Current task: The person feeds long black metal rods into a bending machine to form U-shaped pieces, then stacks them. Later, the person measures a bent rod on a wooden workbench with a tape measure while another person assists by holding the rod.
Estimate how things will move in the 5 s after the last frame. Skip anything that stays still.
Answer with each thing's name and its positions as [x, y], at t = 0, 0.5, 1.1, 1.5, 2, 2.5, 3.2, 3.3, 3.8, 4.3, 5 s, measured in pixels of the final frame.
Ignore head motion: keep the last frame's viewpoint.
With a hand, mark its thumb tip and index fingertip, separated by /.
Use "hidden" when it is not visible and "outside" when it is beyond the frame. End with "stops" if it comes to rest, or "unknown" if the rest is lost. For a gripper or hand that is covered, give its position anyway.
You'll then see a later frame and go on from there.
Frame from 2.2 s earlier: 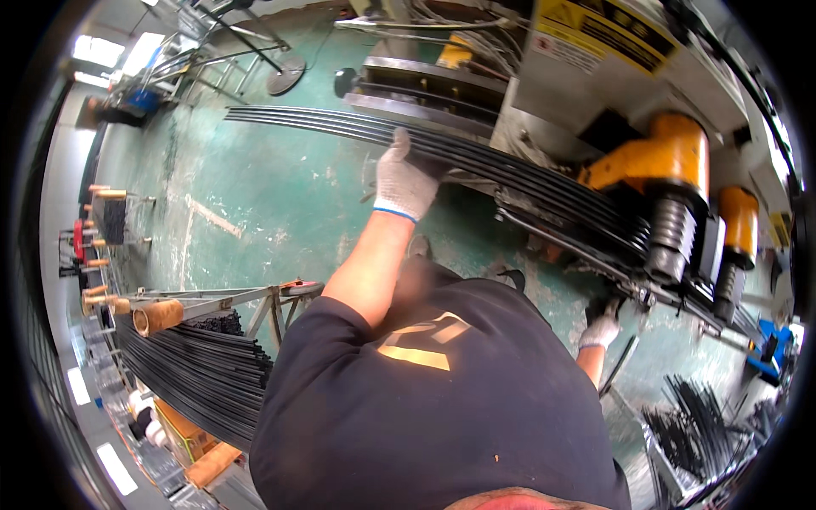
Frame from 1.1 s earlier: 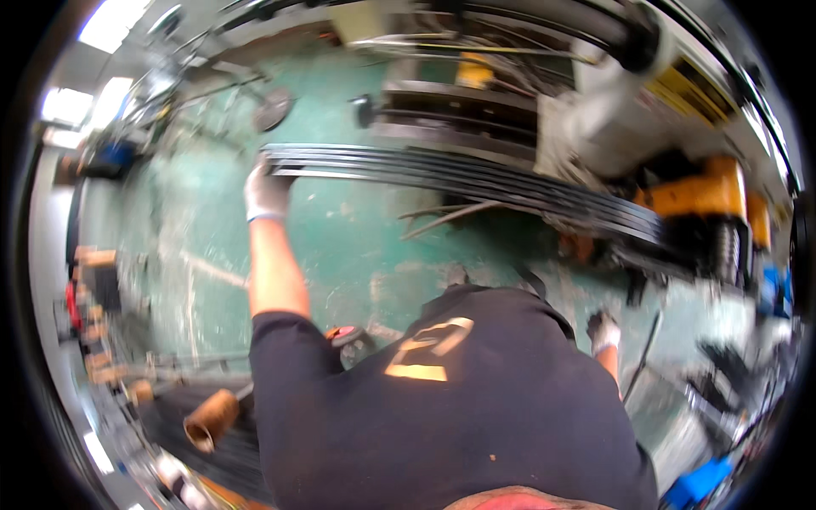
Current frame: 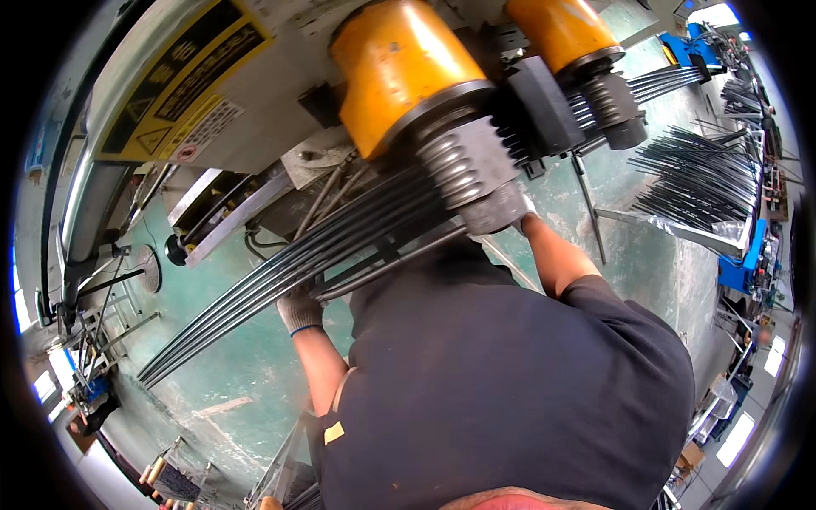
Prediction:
bundle of black metal rods: [408, 198] [408, 198] [508, 132] [510, 142] [571, 178] [594, 204] [591, 198] [584, 192] [607, 205] [596, 207] [595, 197]
left hand: [274, 279]/[285, 265] [275, 253]/[287, 241] [219, 301]/[221, 273] [192, 312]/[192, 286] [67, 313]/[58, 263] unknown
right hand: [494, 201]/[498, 208] [504, 198]/[502, 204] [560, 101]/[543, 101] [549, 97]/[531, 90] [546, 94]/[534, 87] [539, 94]/[535, 82] [531, 91]/[527, 89] [527, 92]/[526, 82] [529, 95]/[524, 85] [526, 92]/[527, 81] [518, 102]/[510, 100]

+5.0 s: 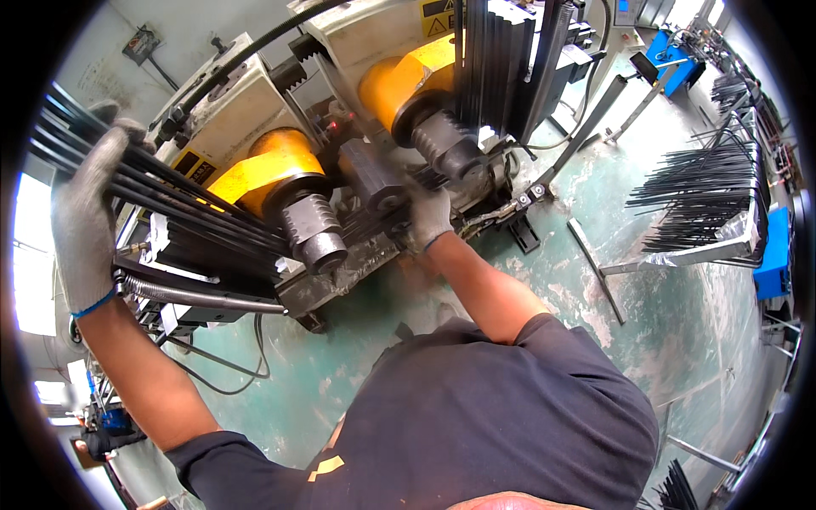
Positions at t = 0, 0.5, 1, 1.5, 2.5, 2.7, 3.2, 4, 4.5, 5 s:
bundle of black metal rods: [370, 227] [385, 218] [406, 225] [694, 301] hidden hidden hidden hidden hidden hidden
left hand: [120, 129]/[124, 114] [129, 135]/[134, 140] [74, 251]/[87, 210] [428, 364]/[442, 342] [622, 323]/[614, 317] [563, 390]/[555, 385] outside outside outside outside
right hand: [408, 177]/[408, 178] [405, 179]/[408, 180] [417, 194]/[418, 188] [688, 272]/[685, 275] [716, 214]/[720, 213] [639, 291]/[643, 287] [442, 433]/[427, 417] outside outside outside

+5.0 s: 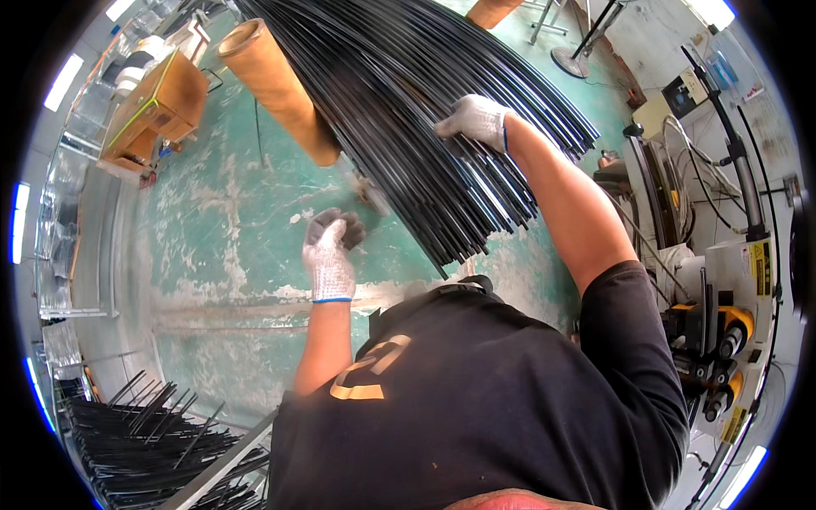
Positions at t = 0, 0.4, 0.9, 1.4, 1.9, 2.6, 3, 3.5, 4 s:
bundle of black metal rods: [414, 92] [488, 149] [484, 218] [580, 290] [638, 319] [658, 305] [655, 309] [647, 306] [652, 317]
left hand: [339, 222]/[337, 211] [388, 150]/[398, 150] [469, 95]/[487, 109] [657, 172]/[655, 174] [699, 160]/[702, 164] [701, 210]/[699, 218] [701, 206]/[703, 217] [699, 217]/[700, 227] [700, 218]/[700, 225]
right hand: [436, 126]/[449, 136] [528, 206]/[549, 223] [633, 424]/[641, 419] [649, 436]/[652, 425] [679, 426]/[676, 419] [696, 388]/[696, 384] [698, 389]/[697, 386] [695, 393]/[689, 384] [649, 399]/[655, 402]

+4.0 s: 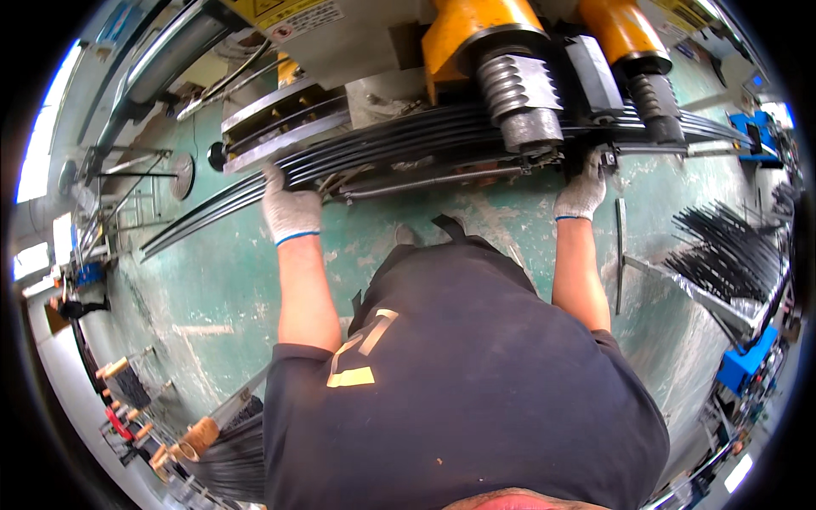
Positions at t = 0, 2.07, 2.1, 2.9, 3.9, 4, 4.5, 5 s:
bundle of black metal rods: [453, 127] [459, 179] [459, 179] [459, 179] [578, 114] [548, 103] [562, 95] [539, 91]
left hand: [266, 165]/[279, 150] [309, 256]/[306, 239] [319, 251]/[318, 236] [348, 214]/[355, 214] [119, 205]/[145, 148] [81, 174]/[112, 124] unknown
right hand: [579, 174]/[587, 152] [513, 220]/[514, 227] [516, 217]/[518, 224] [521, 277]/[522, 285] [600, 173]/[593, 166] [612, 156]/[600, 146] [602, 112]/[592, 99] [602, 81]/[604, 75]

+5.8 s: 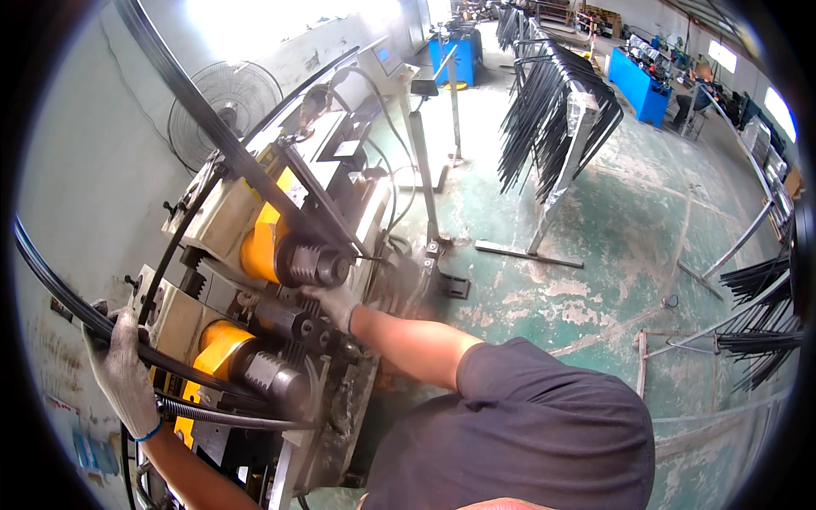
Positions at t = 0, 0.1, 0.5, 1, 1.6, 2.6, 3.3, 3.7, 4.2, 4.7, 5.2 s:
bundle of black metal rods: [300, 338] [301, 342] [305, 340] [323, 339] [319, 337] [400, 325] [610, 181] [601, 138] [557, 104] [545, 92] [543, 78]
stack of U-shaped black rods: [558, 112] [558, 112] [558, 112] [558, 112] [558, 112] [558, 112] [558, 112] [558, 112] [577, 75] [566, 65] [558, 55]
left hand: [121, 313]/[111, 303] [123, 311]/[114, 303] [123, 304]/[116, 305] [91, 317]/[101, 322] [109, 334]/[97, 324] [149, 465]/[135, 442] [511, 316]/[506, 310] [560, 200]/[559, 201] [575, 85]/[570, 81] [563, 83]/[556, 78] [557, 74]/[549, 72]
right hand: [304, 288]/[307, 274] [305, 288]/[308, 273] [305, 287]/[305, 278] [318, 289]/[317, 286] [317, 297]/[313, 297] [389, 293]/[389, 292] [601, 127]/[599, 128] [586, 90]/[588, 81] [564, 75]/[561, 66] [554, 65]/[550, 57] [549, 53]/[546, 47]

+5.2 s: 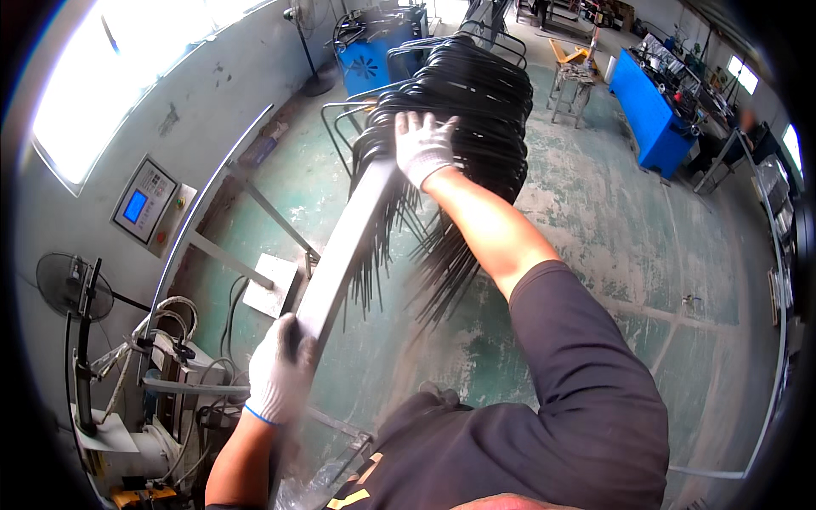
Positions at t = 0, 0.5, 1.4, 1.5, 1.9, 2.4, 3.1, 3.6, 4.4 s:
bundle of black metal rods: [431, 156] [466, 78] hidden hidden hidden hidden hidden hidden hidden
stack of U-shaped black rods: [453, 117] [476, 62] [457, 157] [457, 157] hidden hidden hidden hidden hidden
single U-shaped black rod: [325, 108] [325, 108] [356, 160] [362, 170] [344, 424] hidden hidden hidden hidden
left hand: [306, 339]/[290, 319] [312, 280]/[304, 270] [364, 304]/[353, 299] [364, 432]/[353, 433] outside outside outside unknown
right hand: [405, 133]/[405, 109] [449, 68]/[448, 55] [426, 117]/[408, 106] [376, 162]/[364, 154] [219, 466]/[220, 465] unknown

